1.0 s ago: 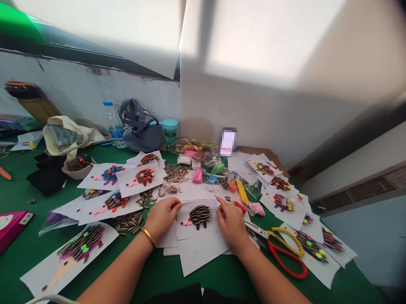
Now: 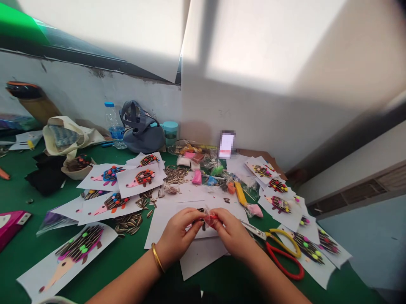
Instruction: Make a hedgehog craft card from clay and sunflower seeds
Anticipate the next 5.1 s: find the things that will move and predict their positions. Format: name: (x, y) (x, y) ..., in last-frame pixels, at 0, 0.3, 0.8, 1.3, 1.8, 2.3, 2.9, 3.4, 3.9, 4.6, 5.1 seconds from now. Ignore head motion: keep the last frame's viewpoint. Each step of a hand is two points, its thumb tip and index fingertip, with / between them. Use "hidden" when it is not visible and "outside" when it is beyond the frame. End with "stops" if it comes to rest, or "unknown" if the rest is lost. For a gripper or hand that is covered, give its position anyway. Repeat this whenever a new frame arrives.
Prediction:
bag of red clay: (211, 219) (209, 225) (207, 224) (209, 222) (211, 224) (208, 227) (211, 227) (210, 227) (212, 227) stops
left hand: (201, 223)/(207, 219) (200, 220)/(203, 218) (202, 227)/(206, 226) (199, 226)/(204, 232) (200, 224)/(203, 222) (203, 226)/(203, 228) (201, 224)/(201, 224) (203, 226)/(206, 222) (203, 226)/(206, 223) (202, 226)/(207, 222) (204, 229)/(208, 226)
right hand: (214, 219)/(210, 222) (205, 233)/(201, 218) (208, 228)/(202, 227) (211, 223)/(206, 222) (210, 227)/(206, 218) (209, 227)/(205, 228) (207, 228)/(204, 225) (205, 228)/(210, 229) (207, 226)/(210, 227) (208, 227)/(212, 228) (207, 230)/(211, 229)

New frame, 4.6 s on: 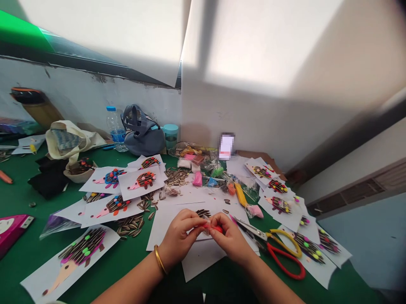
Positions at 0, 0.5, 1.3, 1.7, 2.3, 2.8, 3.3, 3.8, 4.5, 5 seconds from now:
bag of red clay: (214, 228) (214, 230) (213, 227) (213, 228) (212, 227) (234, 209) stops
left hand: (203, 227)/(208, 223) (205, 230)/(210, 226) (201, 225)/(206, 220) (205, 226)/(206, 222) (202, 223)/(203, 224) (198, 217)/(201, 213) (202, 222)/(200, 206) (206, 226)/(212, 229) (177, 199)/(203, 199) (174, 198)/(199, 194)
right hand: (209, 228)/(214, 229) (208, 231)/(212, 230) (210, 226)/(212, 226) (208, 227)/(211, 227) (208, 228)/(210, 229) (242, 210)/(236, 205) (203, 228)/(202, 226) (207, 232)/(199, 223) (185, 294)/(180, 234) (192, 288)/(185, 233)

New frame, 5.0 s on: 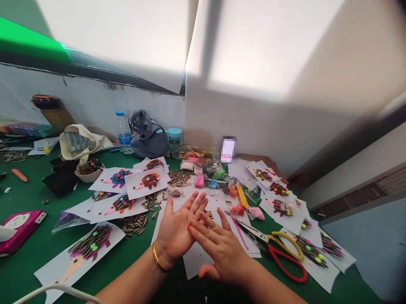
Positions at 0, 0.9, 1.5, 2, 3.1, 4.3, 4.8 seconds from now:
small red clay ball: hidden hidden (199, 233) (209, 227) hidden (212, 217) (197, 214)
left hand: (177, 196)/(201, 193) (181, 197)/(203, 194) (186, 196)/(207, 194) (210, 224)/(208, 231) (179, 203)/(198, 202) (191, 213)/(191, 209) (192, 217)/(195, 217)
right hand: (194, 280)/(187, 228) (197, 275)/(187, 238) (204, 236)/(205, 211) (210, 232)/(212, 209) (188, 291)/(183, 239) (214, 218)/(212, 216) (202, 213)/(200, 212)

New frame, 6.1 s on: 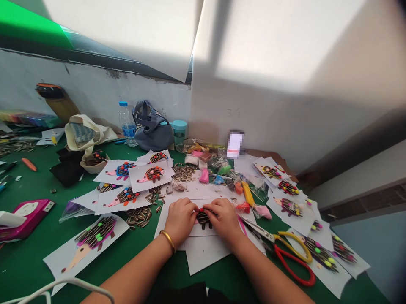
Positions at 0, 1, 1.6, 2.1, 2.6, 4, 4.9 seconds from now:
bag of orange clay: (239, 187) (238, 183) (214, 219) (215, 219) (216, 219) (221, 224) (224, 221)
left hand: (196, 211)/(198, 212) (194, 207)/(196, 208) (208, 216)/(206, 216) (206, 214)/(203, 213) (206, 216)/(206, 217) (211, 225)/(215, 221) (208, 222)/(213, 221)
right hand: (207, 210)/(203, 207) (239, 183)/(239, 184) (218, 220)/(210, 215) (213, 219)/(210, 217) (214, 221)/(210, 214) (217, 220)/(217, 222) (219, 220)/(222, 222)

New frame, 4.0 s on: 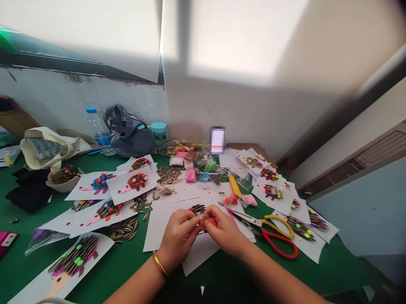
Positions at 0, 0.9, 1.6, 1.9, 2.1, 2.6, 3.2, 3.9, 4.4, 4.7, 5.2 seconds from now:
bag of orange clay: (209, 222) (210, 218) (225, 190) stops
left hand: (200, 225)/(203, 220) (197, 222)/(201, 220) (194, 219)/(197, 215) (190, 214)/(193, 219) (188, 215)/(194, 225) (171, 203)/(193, 200) (165, 199)/(188, 192) (164, 199)/(186, 192) (165, 199)/(188, 193) (167, 199)/(189, 194) (174, 202)/(194, 200)
right hand: (205, 218)/(205, 221) (207, 218)/(210, 219) (225, 190)/(226, 190) (223, 192)/(221, 185) (199, 222)/(194, 214) (186, 232)/(176, 228) (182, 265)/(177, 226) (182, 262)/(177, 231) (181, 255)/(179, 225) (180, 253)/(177, 226) (184, 247)/(176, 244)

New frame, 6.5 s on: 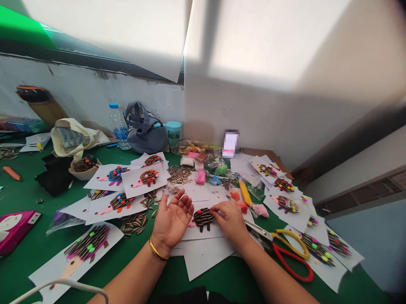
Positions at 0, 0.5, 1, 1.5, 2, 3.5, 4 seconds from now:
bag of light pink clay: (260, 210) (260, 210) (260, 210) (260, 210) (260, 206) (219, 225) (217, 226)
left hand: (168, 193)/(182, 191) (168, 193)/(182, 191) (168, 193)/(182, 191) (168, 194)/(182, 191) (175, 194)/(185, 192) (209, 224)/(209, 223) (211, 227)/(215, 221)
right hand: (213, 210)/(211, 210) (212, 212)/(209, 211) (218, 214)/(211, 209) (232, 212)/(224, 206) (263, 211)/(258, 201) (219, 226)/(215, 217) (219, 230)/(213, 222)

